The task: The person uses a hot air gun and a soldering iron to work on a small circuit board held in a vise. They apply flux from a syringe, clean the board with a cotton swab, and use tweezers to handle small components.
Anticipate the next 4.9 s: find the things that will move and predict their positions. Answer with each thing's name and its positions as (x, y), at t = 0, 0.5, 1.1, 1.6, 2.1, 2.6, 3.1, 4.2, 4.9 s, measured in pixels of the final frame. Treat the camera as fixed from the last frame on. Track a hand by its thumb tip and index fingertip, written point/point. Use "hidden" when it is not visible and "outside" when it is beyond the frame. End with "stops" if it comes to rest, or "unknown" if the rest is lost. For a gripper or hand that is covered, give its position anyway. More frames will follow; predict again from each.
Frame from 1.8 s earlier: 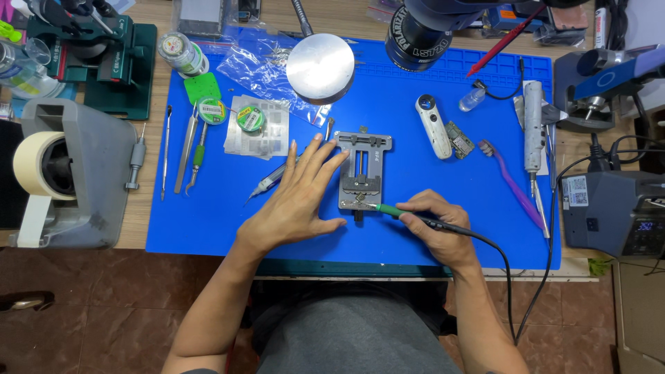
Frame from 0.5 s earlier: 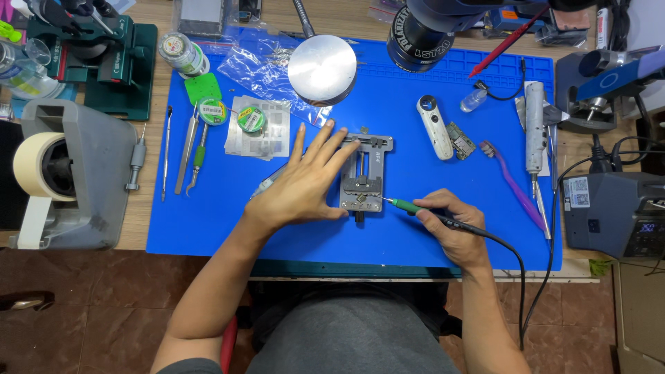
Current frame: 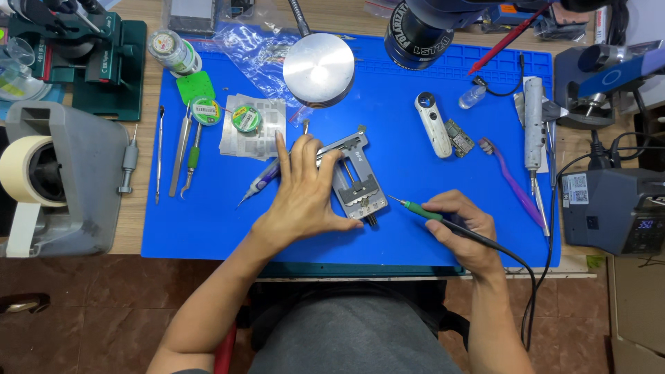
green-grip soldering iron: (434, 216) (434, 215) (448, 210) (444, 208) (440, 202) (426, 207) stops
left hand: (360, 228)/(342, 154) (372, 219)/(336, 166) (393, 227)/(344, 170) (375, 222)/(368, 156) (369, 212)/(347, 153) (371, 212)/(345, 169) stops
right hand: (426, 220)/(425, 208) (424, 215)/(421, 204) (446, 205)/(440, 198) (441, 206)/(436, 197) (435, 200)/(431, 191) (418, 204)/(419, 193) (417, 200)/(415, 195) stops

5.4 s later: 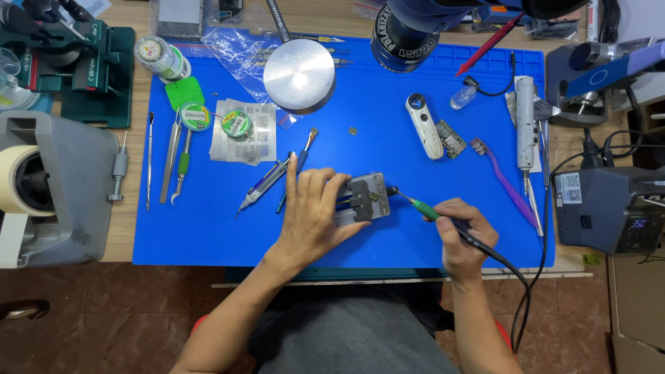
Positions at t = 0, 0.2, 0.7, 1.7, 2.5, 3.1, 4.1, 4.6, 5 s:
green-grip soldering iron: (439, 218) (440, 224) (425, 226) (433, 218) (424, 216) (422, 216) (418, 213) (418, 213) (424, 213)
right hand: (438, 212)/(434, 210) (440, 219)/(435, 216) (418, 221)/(417, 217) (429, 214)/(425, 208) (414, 210)/(410, 203) (413, 211)/(409, 203) (411, 209)/(409, 200) (410, 209)/(408, 200) (416, 211)/(413, 202)

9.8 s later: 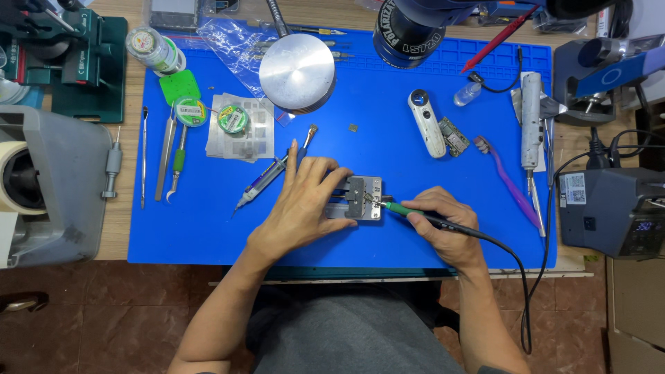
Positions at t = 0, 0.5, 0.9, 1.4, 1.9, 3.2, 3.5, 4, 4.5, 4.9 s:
green-grip soldering iron: (417, 215) (418, 211) (417, 211) (413, 215) (415, 216) (423, 215) (422, 215) (607, 314) outside outside
left hand: (353, 224)/(351, 173) (354, 224)/(350, 173) (353, 225)/(350, 173) (354, 225)/(350, 173) (353, 225)/(350, 173) (354, 224)/(350, 173) (353, 225)/(350, 173) (346, 229)/(345, 182) (358, 233)/(355, 200) (359, 234)/(353, 202)
right hand: (408, 211)/(405, 204) (407, 208)/(404, 201) (406, 208)/(403, 201) (404, 210)/(401, 203) (407, 212)/(404, 205) (412, 211)/(409, 204) (411, 212)/(408, 206) (605, 320)/(600, 301) outside outside

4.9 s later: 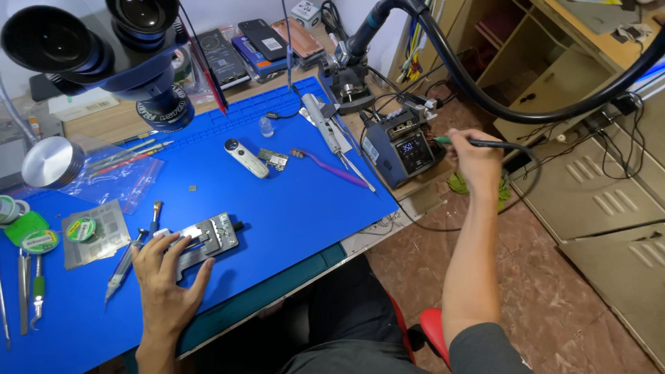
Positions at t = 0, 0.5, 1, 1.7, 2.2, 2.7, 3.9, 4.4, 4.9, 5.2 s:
green-grip soldering iron: (463, 142) (471, 146) (474, 139) (465, 128) (456, 122) hidden hidden hidden hidden hidden
left hand: (210, 262)/(190, 238) (206, 261)/(189, 239) (208, 262)/(193, 239) (203, 263)/(190, 240) (179, 259)/(178, 248) (166, 265)/(164, 256) (57, 302)/(55, 292) (55, 304)/(56, 294) (49, 305)/(50, 297) (46, 305)/(49, 297)
right hand: (449, 130)/(445, 134) (458, 134)/(457, 138) (471, 133)/(469, 142) (456, 114)/(456, 117) (444, 115)/(447, 114) (425, 180)/(419, 204) (140, 98)/(133, 89) (127, 97)/(112, 78) (109, 101)/(116, 74) (128, 89)/(138, 74)

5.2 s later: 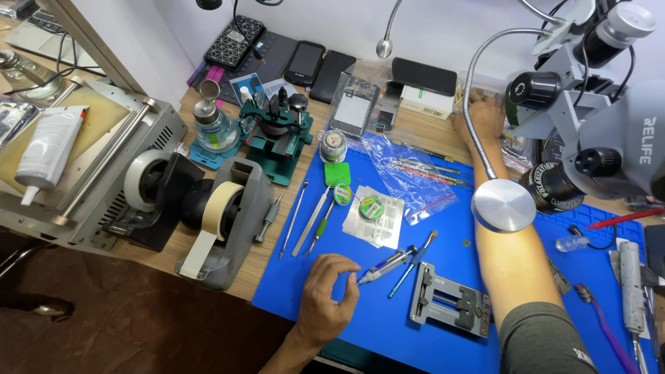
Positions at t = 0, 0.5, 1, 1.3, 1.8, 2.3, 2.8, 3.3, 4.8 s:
small clear dropper bottle: (572, 243) (572, 243) (572, 243) (572, 243) (572, 243) (539, 290) (462, 311) (470, 314) (468, 313)
white cotton swab: hidden hidden hidden hidden (622, 266) (579, 292) (533, 319) (507, 325) (504, 323)
left hand: (354, 275)/(359, 269) (353, 276)/(358, 271) (354, 276)/(359, 272) (355, 274)/(362, 275) (372, 278)/(383, 276) (473, 333)/(482, 311) (458, 322)/(476, 307) (464, 319)/(488, 315) (464, 321)/(489, 313)
right hand: (459, 112)/(473, 104) (476, 116)/(471, 116) (481, 140)/(478, 119) (474, 200)/(476, 203) (621, 283)/(606, 268) (530, 298)/(544, 296) (533, 332)/(536, 322) (517, 330)/(513, 324) (512, 328)/(507, 325)

